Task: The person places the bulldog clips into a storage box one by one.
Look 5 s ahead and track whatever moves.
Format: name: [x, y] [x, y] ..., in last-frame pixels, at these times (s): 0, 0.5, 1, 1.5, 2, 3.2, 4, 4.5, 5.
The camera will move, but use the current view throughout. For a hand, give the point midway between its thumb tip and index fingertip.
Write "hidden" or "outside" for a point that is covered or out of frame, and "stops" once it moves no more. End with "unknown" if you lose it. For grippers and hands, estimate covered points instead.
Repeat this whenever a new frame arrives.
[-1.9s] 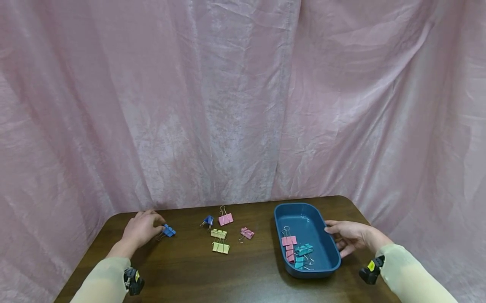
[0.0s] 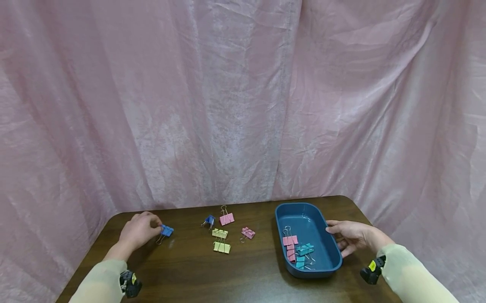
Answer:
blue bulldog clip: [166, 231] [168, 228] [170, 226] [172, 225] [173, 223] [195, 219] [211, 219] [220, 219] [231, 220]
left hand: [161, 227] [162, 225] [164, 223] [165, 222] [167, 219] [187, 217] [203, 217] [212, 218] [223, 218]

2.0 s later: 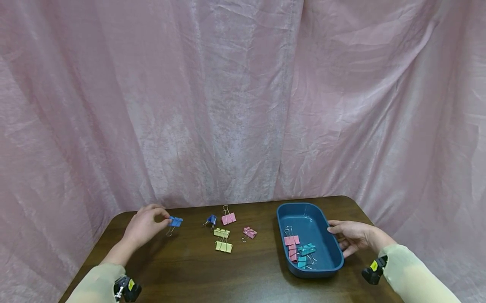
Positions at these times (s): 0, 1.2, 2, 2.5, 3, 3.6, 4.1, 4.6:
blue bulldog clip: [175, 222] [198, 219] [213, 218] [222, 219] [232, 219] [247, 219] [258, 220] [267, 220]
left hand: [169, 218] [189, 217] [205, 217] [214, 217] [224, 217] [239, 218] [250, 217] [259, 217]

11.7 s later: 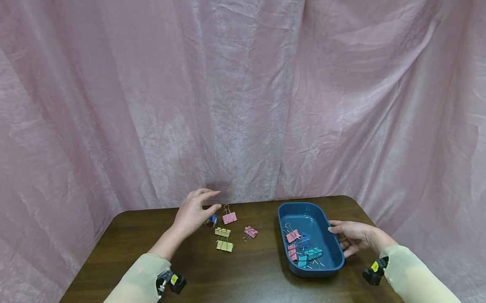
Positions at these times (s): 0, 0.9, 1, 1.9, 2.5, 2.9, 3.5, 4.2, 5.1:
left hand: [219, 198] [206, 202] [206, 203] [208, 212] [210, 216] [211, 217] [210, 218] [209, 220] [206, 220]

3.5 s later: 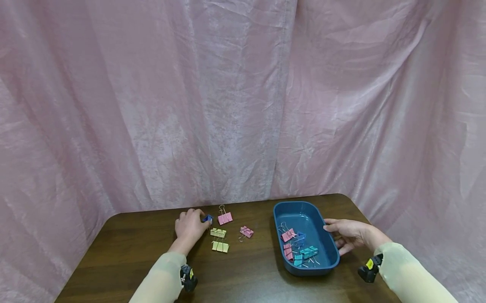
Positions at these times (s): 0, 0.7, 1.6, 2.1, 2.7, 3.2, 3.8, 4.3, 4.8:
blue bulldog clip: [208, 219] [208, 219] [206, 220] [201, 219] [197, 215] [198, 211] [200, 209] [201, 207] [208, 204]
left hand: [205, 219] [204, 221] [201, 220] [197, 220] [193, 215] [194, 213] [195, 210] [197, 207] [205, 205]

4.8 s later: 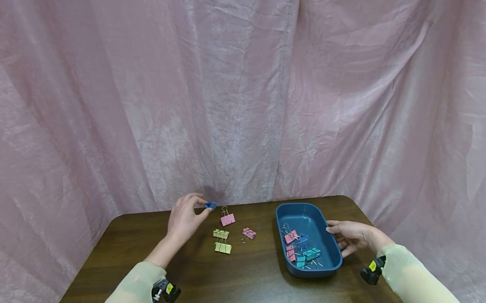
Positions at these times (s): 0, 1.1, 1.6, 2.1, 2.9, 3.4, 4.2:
blue bulldog clip: [211, 205] [229, 205] [238, 206] [249, 208] [266, 214] [276, 218] [286, 220]
left hand: [208, 206] [226, 206] [234, 207] [244, 209] [262, 214] [271, 217] [283, 220]

